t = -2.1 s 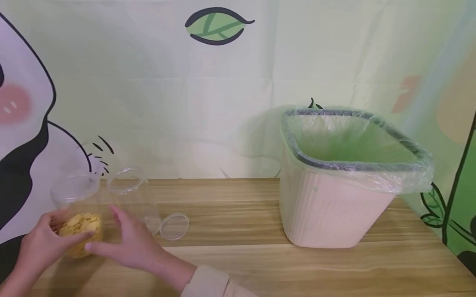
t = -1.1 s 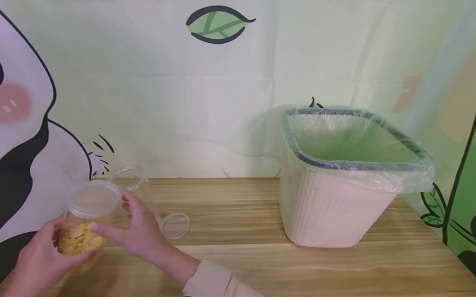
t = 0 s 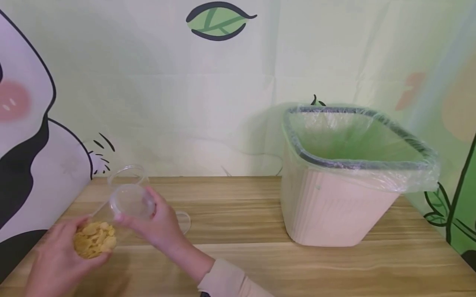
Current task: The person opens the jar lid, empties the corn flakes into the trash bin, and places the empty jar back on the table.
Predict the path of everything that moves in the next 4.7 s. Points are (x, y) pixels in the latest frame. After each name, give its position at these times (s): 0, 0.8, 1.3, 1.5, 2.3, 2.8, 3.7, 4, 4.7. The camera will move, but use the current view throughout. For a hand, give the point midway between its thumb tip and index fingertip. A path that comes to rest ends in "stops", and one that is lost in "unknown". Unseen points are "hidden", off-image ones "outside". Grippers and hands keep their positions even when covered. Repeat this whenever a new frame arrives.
clear jar of corn flakes: (109, 225) (120, 221) (123, 221) (124, 221) (131, 220) (136, 219) stops
clear plastic jar lid: (132, 204) (149, 201) (152, 201) (155, 201) (160, 203) (164, 201) (164, 203) stops
left hand: (109, 229) (117, 223) (118, 226) (118, 226) (124, 224) (126, 226) stops
right hand: (139, 195) (152, 192) (155, 192) (155, 191) (157, 194) (163, 190) (161, 194) (162, 195) (165, 194)

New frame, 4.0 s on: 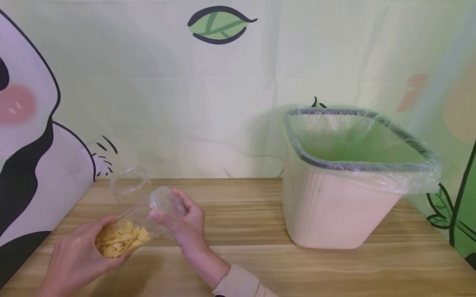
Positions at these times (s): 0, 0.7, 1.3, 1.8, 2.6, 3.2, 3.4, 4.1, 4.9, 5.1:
clear plastic jar lid: (167, 205) (168, 206) (158, 212) (165, 199) (176, 202) stops
left hand: (131, 230) (131, 227) (135, 236) (126, 227) (136, 222) (133, 228) (134, 229) (133, 228) (132, 230) (132, 232)
right hand: (164, 196) (167, 196) (157, 206) (171, 191) (179, 192) (176, 193) (177, 194) (180, 193) (178, 197) (177, 198)

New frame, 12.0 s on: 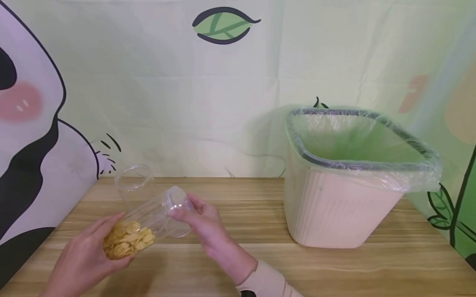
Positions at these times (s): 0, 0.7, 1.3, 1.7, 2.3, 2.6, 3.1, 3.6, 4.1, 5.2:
clear jar of corn flakes: (145, 224) (139, 225) (126, 228) (120, 228) (116, 227) (116, 226) (117, 225) (121, 223) (124, 222) (125, 222)
clear plastic jar lid: (177, 205) (182, 201) (183, 211) (182, 220) (177, 231) (170, 243) (164, 255) (161, 261) (158, 266) (157, 268)
left hand: (136, 230) (130, 232) (116, 236) (111, 236) (106, 236) (106, 236) (107, 234) (110, 232) stops
right hand: (182, 197) (184, 196) (184, 203) (181, 213) (180, 225) (174, 233) (169, 243) (167, 248) (164, 253) (162, 253)

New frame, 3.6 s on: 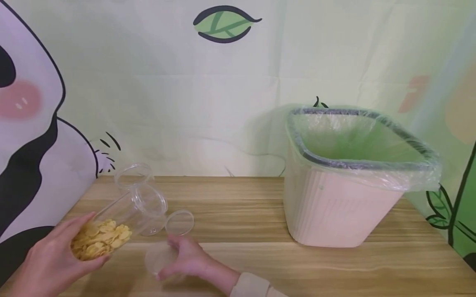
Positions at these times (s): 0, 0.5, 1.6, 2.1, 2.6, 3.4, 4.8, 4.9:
clear jar of corn flakes: (120, 222) (124, 221) (125, 221) (124, 221) (126, 219) (137, 212) (164, 194) (167, 191)
left hand: (110, 231) (113, 231) (114, 231) (114, 230) (115, 228) (126, 221) (151, 201) (153, 199)
right hand: (167, 247) (164, 252) (162, 253) (166, 249) (172, 247) (193, 239) (262, 220) (268, 219)

